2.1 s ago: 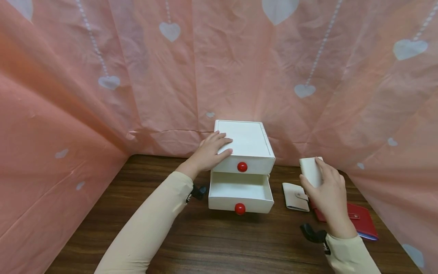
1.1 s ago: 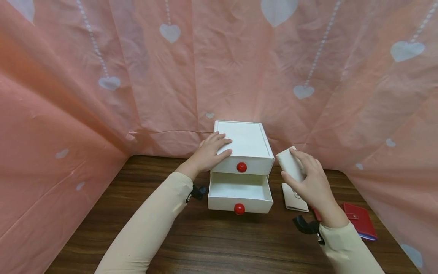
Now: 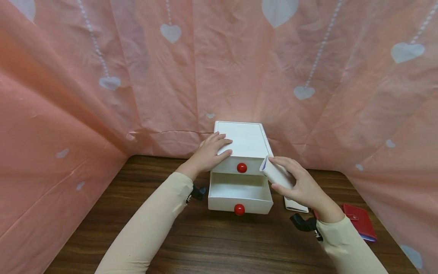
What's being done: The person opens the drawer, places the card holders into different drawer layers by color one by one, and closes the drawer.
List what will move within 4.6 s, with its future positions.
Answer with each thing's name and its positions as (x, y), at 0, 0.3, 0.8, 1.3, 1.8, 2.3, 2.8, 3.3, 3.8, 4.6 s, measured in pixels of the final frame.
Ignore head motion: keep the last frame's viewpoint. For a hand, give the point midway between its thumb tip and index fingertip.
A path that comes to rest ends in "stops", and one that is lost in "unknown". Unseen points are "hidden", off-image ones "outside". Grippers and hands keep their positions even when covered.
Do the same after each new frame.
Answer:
white card holder: (276, 174) (273, 176) (265, 182) (260, 185) (256, 187) (251, 188) (247, 191) stops
right hand: (275, 172) (271, 176) (263, 182) (258, 186) (254, 188) (250, 190) (250, 187) (254, 186) (263, 186) (274, 187)

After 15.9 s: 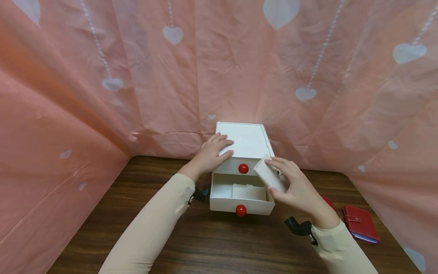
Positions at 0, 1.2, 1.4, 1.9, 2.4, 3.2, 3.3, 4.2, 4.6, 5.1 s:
white card holder with snap strap: hidden (265, 182) (264, 184) (260, 186) (256, 189) (249, 189) (248, 189) (241, 191) stops

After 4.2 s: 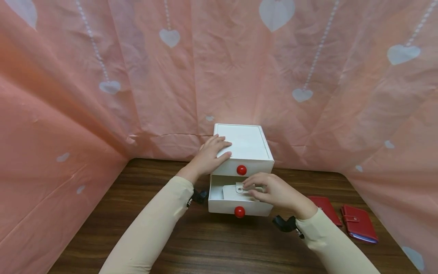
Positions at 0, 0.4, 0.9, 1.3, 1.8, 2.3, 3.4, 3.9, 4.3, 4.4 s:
right hand: (250, 191) (253, 191) (255, 192) (256, 194) (257, 197) (256, 202) (253, 213) (249, 215) stops

